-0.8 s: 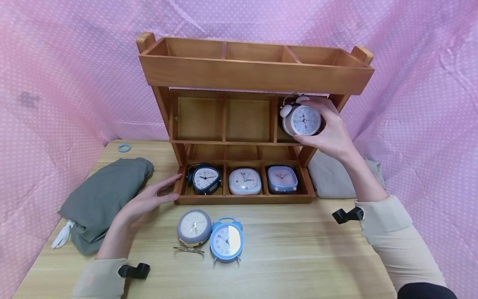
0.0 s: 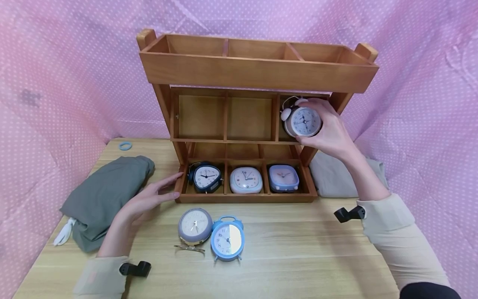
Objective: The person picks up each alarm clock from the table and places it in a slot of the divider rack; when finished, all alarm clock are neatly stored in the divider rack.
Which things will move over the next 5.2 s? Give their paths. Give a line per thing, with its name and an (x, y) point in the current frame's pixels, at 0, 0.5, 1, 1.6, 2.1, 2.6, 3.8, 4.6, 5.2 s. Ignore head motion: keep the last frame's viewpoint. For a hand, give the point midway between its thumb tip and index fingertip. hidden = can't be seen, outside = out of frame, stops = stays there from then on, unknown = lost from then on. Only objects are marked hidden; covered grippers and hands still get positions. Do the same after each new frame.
right hand: (298, 121) (297, 121) (297, 123) (298, 122) (297, 120) (298, 121) (299, 131) (221, 216) (220, 243)

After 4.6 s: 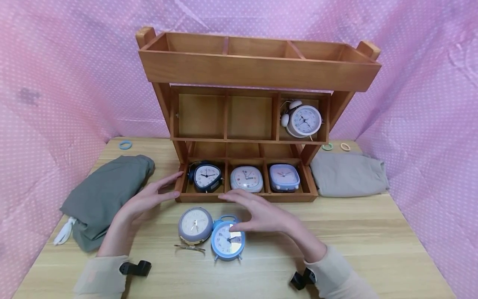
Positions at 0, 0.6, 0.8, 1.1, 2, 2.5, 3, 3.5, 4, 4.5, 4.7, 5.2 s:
blue twin-bell alarm clock: (228, 239) (228, 239) (229, 239) (229, 239) (231, 237) (231, 237) (230, 235) (244, 192) (256, 132) (257, 116) stops
right hand: (221, 215) (221, 243) (221, 245) (221, 244) (226, 240) (225, 242) (226, 240) (238, 197) (251, 134) (255, 119) stops

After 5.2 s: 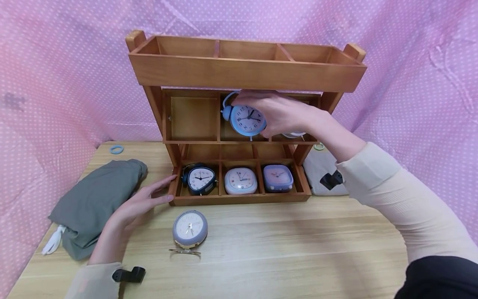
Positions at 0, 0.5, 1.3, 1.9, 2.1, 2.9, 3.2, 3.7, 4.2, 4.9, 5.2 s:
right hand: (246, 121) (247, 122) (246, 123) (247, 119) (247, 120) (247, 119) (248, 121) (242, 127) (210, 174) (184, 232) (184, 232)

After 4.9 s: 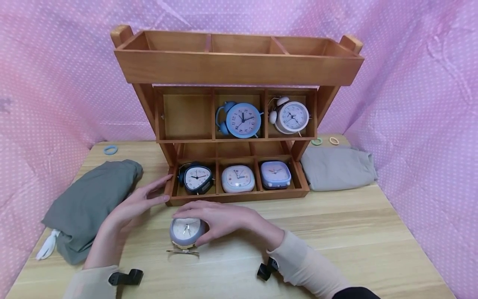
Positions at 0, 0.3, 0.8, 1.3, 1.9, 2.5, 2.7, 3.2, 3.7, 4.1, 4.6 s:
gray round alarm clock with metal stand: (187, 229) (187, 229) (187, 229) (186, 229) (185, 229) (186, 219) (188, 194) (185, 138) (184, 112) (183, 110) (184, 114)
right hand: (180, 233) (180, 233) (180, 230) (180, 231) (180, 230) (180, 222) (182, 197) (179, 139) (178, 113) stops

